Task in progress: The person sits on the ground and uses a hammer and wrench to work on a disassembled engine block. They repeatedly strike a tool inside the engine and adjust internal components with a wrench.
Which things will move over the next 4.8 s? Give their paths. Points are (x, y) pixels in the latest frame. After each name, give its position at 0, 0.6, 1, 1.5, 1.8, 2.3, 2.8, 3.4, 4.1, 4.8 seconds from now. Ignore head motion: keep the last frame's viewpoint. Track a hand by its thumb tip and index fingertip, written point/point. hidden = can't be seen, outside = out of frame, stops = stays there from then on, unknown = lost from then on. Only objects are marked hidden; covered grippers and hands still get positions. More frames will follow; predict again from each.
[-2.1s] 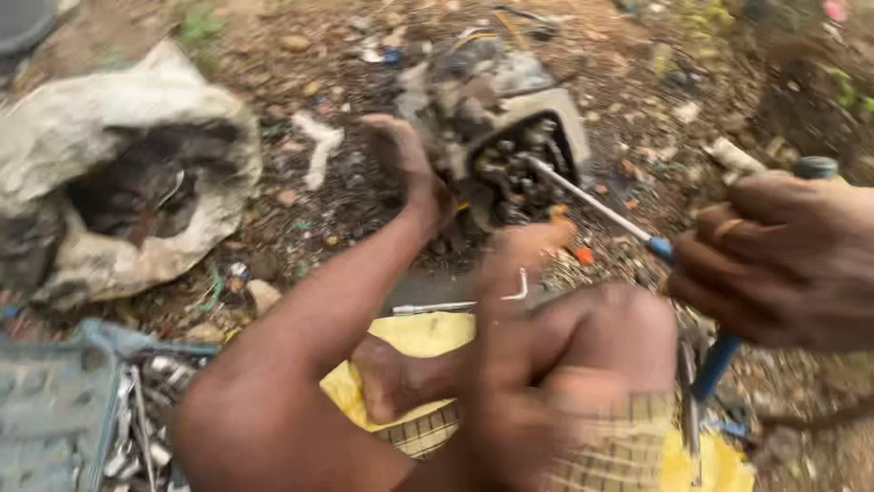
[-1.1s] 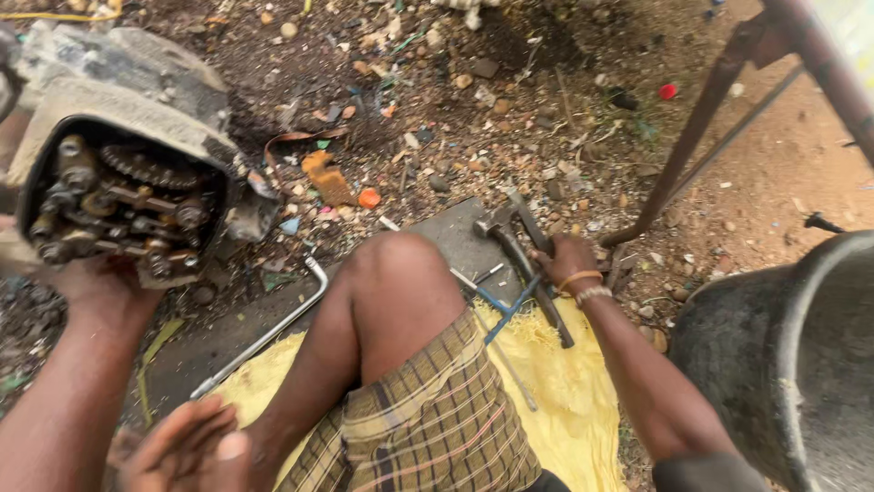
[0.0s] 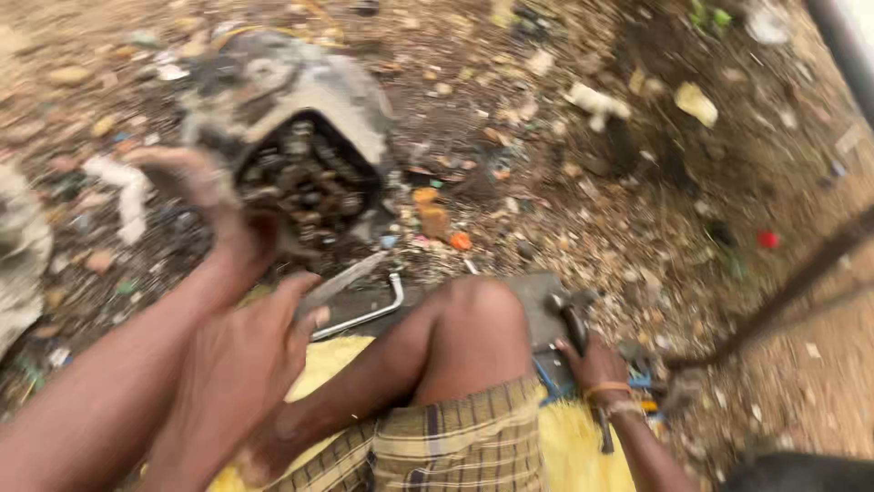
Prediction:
steel-headed hammer: (576, 342) (627, 294) (514, 252) (417, 216) (432, 222) (466, 285) (474, 297) (474, 308) (449, 265) (598, 280)
flat steel bar (chisel): (336, 284) (301, 165) (300, 166) (278, 158) (280, 159) (282, 167) (277, 164) (279, 164) (274, 166) (435, 168)
left hand: (315, 314)/(304, 290) (256, 161)/(262, 150) (255, 162)/(261, 146) (258, 155)/(246, 152) (252, 158)/(241, 156) (251, 157)/(249, 151) (251, 160)/(249, 150) (243, 158)/(250, 144) (246, 165)/(250, 148) (394, 209)/(391, 204)
right hand: (556, 334)/(582, 333) (607, 311)/(606, 315) (498, 272)/(507, 245) (402, 239)/(411, 203) (422, 254)/(442, 228) (439, 297)/(446, 263) (413, 260)/(429, 231) (446, 314)/(452, 275) (416, 256)/(442, 230) (566, 246)/(558, 237)

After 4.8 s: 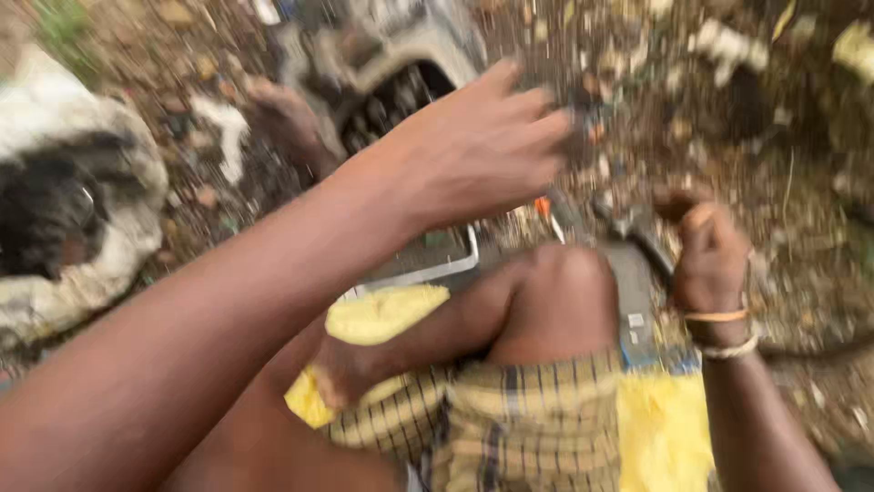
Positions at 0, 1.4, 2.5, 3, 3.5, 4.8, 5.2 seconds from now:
blue T-handle socket wrench: (557, 231) (723, 307) (476, 234) (408, 213) (410, 215) (535, 209) (356, 220)
flat steel bar (chisel): (574, 137) (679, 318) stops
left hand: (517, 179)/(513, 172) (622, 294)/(620, 266) (478, 180)/(479, 137) (469, 448)/(533, 284) (507, 296)/(542, 253) (270, 106)/(308, 102) (240, 95)/(242, 71)
right hand: (686, 226)/(674, 214) (801, 371)/(827, 356) (555, 338)/(541, 274) (586, 350)/(585, 295) (249, 370)/(256, 339) (231, 388)/(248, 383) (340, 322)/(313, 308)

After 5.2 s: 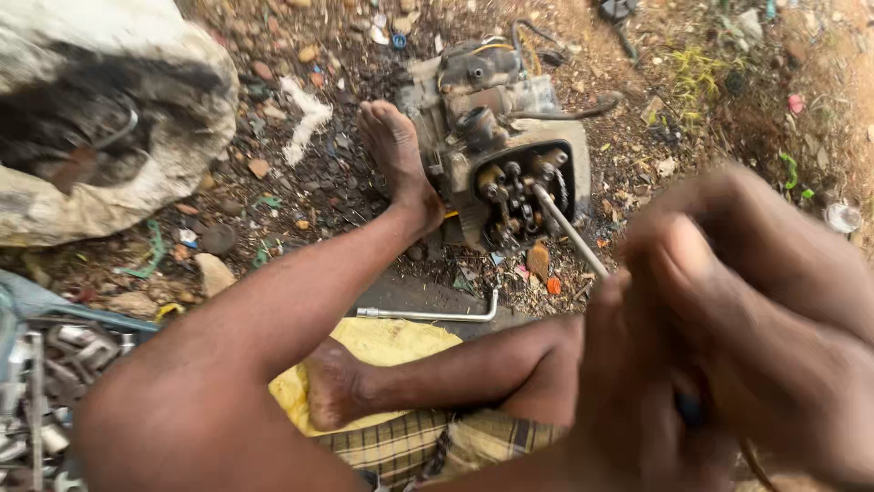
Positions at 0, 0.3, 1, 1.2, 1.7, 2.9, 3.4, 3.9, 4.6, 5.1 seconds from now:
blue T-handle socket wrench: (598, 267) (735, 371) (612, 480) stops
steel-headed hammer: (632, 362) (632, 362) (632, 362) (632, 362) (632, 362) (605, 339) (628, 328) (562, 255) (552, 343) (569, 319)
flat steel bar (chisel): (639, 420) (639, 420) (639, 420) (612, 416) (632, 391) (488, 195) (496, 193) (494, 184) (504, 203) (500, 192)
left hand: (463, 125)/(448, 104) (709, 488)/(712, 459) (618, 471)/(660, 452) (582, 424)/(593, 396) (639, 406)/(645, 370) (465, 161)/(479, 148) (470, 154)/(483, 142) (479, 157)/(476, 146) (488, 164)/(478, 162) (472, 161)/(476, 151)
right hand: (648, 342)/(606, 325) (799, 489)/(759, 432) outside (599, 458)/(600, 448) (629, 408)/(638, 389) (603, 347)/(612, 360) (618, 346)/(638, 330) (569, 283)/(579, 253) (562, 352)/(566, 317) (580, 343)/(588, 308)

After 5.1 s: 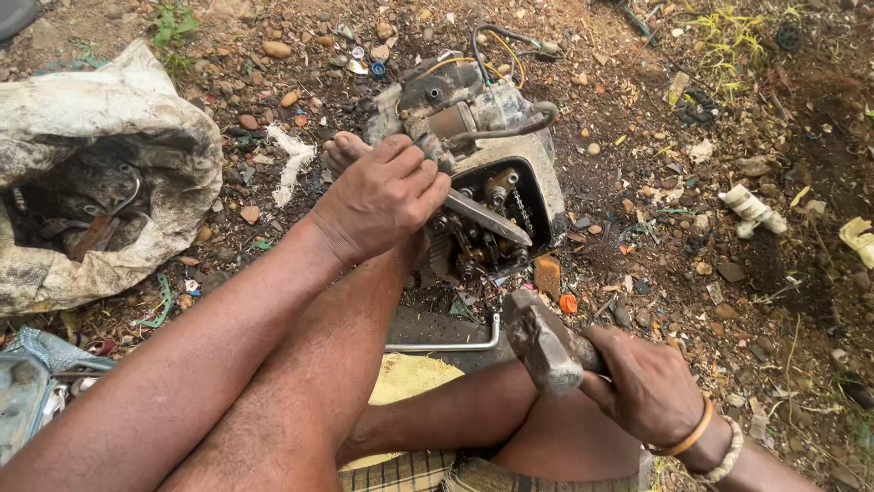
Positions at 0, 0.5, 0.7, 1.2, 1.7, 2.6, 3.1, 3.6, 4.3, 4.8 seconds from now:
steel-headed hammer: (574, 351) (562, 351) (553, 401) (569, 392) (534, 407) (566, 367) (664, 377) (673, 393) stops
flat steel bar (chisel): (481, 216) (480, 234) (475, 231) (478, 222) (491, 229) (484, 264) (515, 303) (662, 411) (665, 428) (665, 428)
left hand: (428, 192)/(432, 181) (422, 205)/(433, 187) (416, 206)/(429, 188) (422, 195)/(431, 180) (429, 210)/(444, 192) (420, 234)/(442, 214) (437, 265)/(477, 250) (688, 349)/(659, 290) (470, 230)/(462, 207) (441, 215)/(440, 196)
right hand: (585, 381)/(591, 339) (562, 357)/(575, 322) (560, 423)/(570, 376) (569, 405)/(579, 359) (537, 416)/(556, 385) (579, 358)/(592, 332) (658, 383)/(669, 370) (632, 431)/(656, 406) outside outside

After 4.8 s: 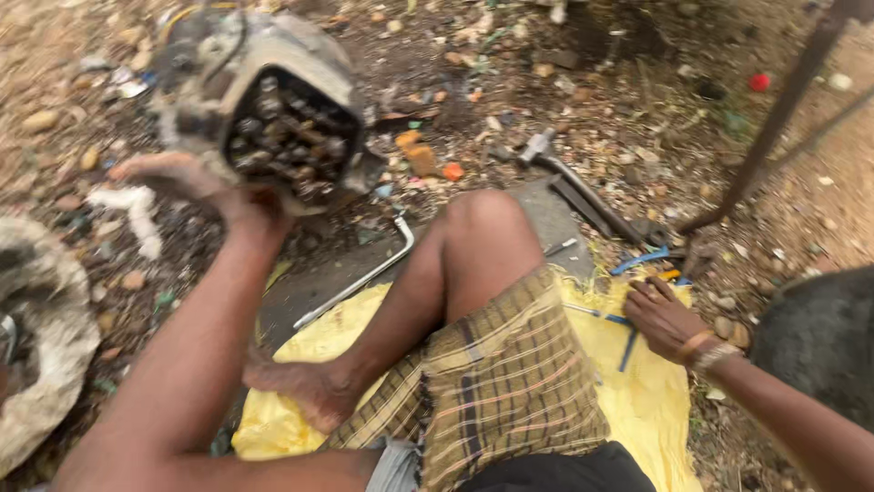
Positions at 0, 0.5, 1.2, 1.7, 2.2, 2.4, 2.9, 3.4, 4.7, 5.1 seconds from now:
blue T-handle socket wrench: (601, 316) (603, 294) (393, 212) (326, 193) (278, 204) (186, 212) (93, 175) outside outside (180, 233)
left hand: (246, 144)/(242, 130) (207, 203)/(206, 184) (379, 262)/(357, 213) (384, 164)/(361, 123) (368, 167)/(348, 125) (309, 180)/(291, 134) (380, 323)/(353, 144) outside (455, 193)/(435, 179) (458, 152)/(422, 153)
right hand: (642, 322)/(623, 308) (661, 306)/(661, 290) (560, 220)/(579, 208) (513, 218)/(537, 204) (463, 235)/(478, 207) (423, 223)/(432, 198) (440, 228)/(450, 201) (369, 252)/(350, 227) (193, 440)/(105, 439) (428, 240)/(355, 150)

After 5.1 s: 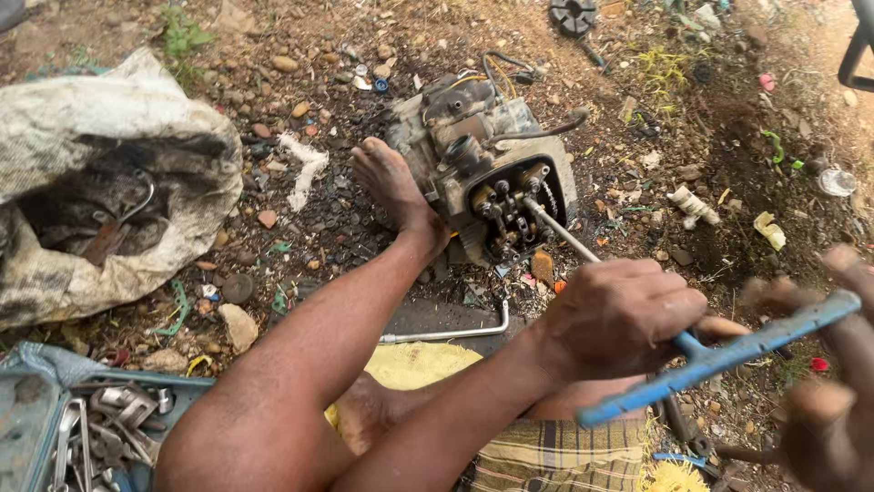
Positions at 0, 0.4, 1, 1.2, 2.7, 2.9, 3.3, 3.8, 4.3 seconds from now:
blue T-handle socket wrench: (662, 325) (667, 294) (669, 293) (671, 283) (672, 282) (671, 280) (663, 290) (665, 306) (723, 292)
left hand: (728, 338)/(683, 316) (734, 301)/(688, 297) (739, 310)/(686, 302) (729, 304)/(678, 302) (736, 280)/(686, 289) (730, 276)/(686, 285) (721, 282)/(670, 292) (621, 249)/(635, 210) (519, 221)/(507, 205)
right hand: (707, 397)/(703, 309) (702, 411)/(717, 331) (714, 418)/(754, 324) (722, 428)/(760, 328) (770, 408)/(820, 340) (774, 396)/(825, 333) (727, 347)/(783, 294) (654, 309)/(660, 276) (767, 320)/(750, 297)

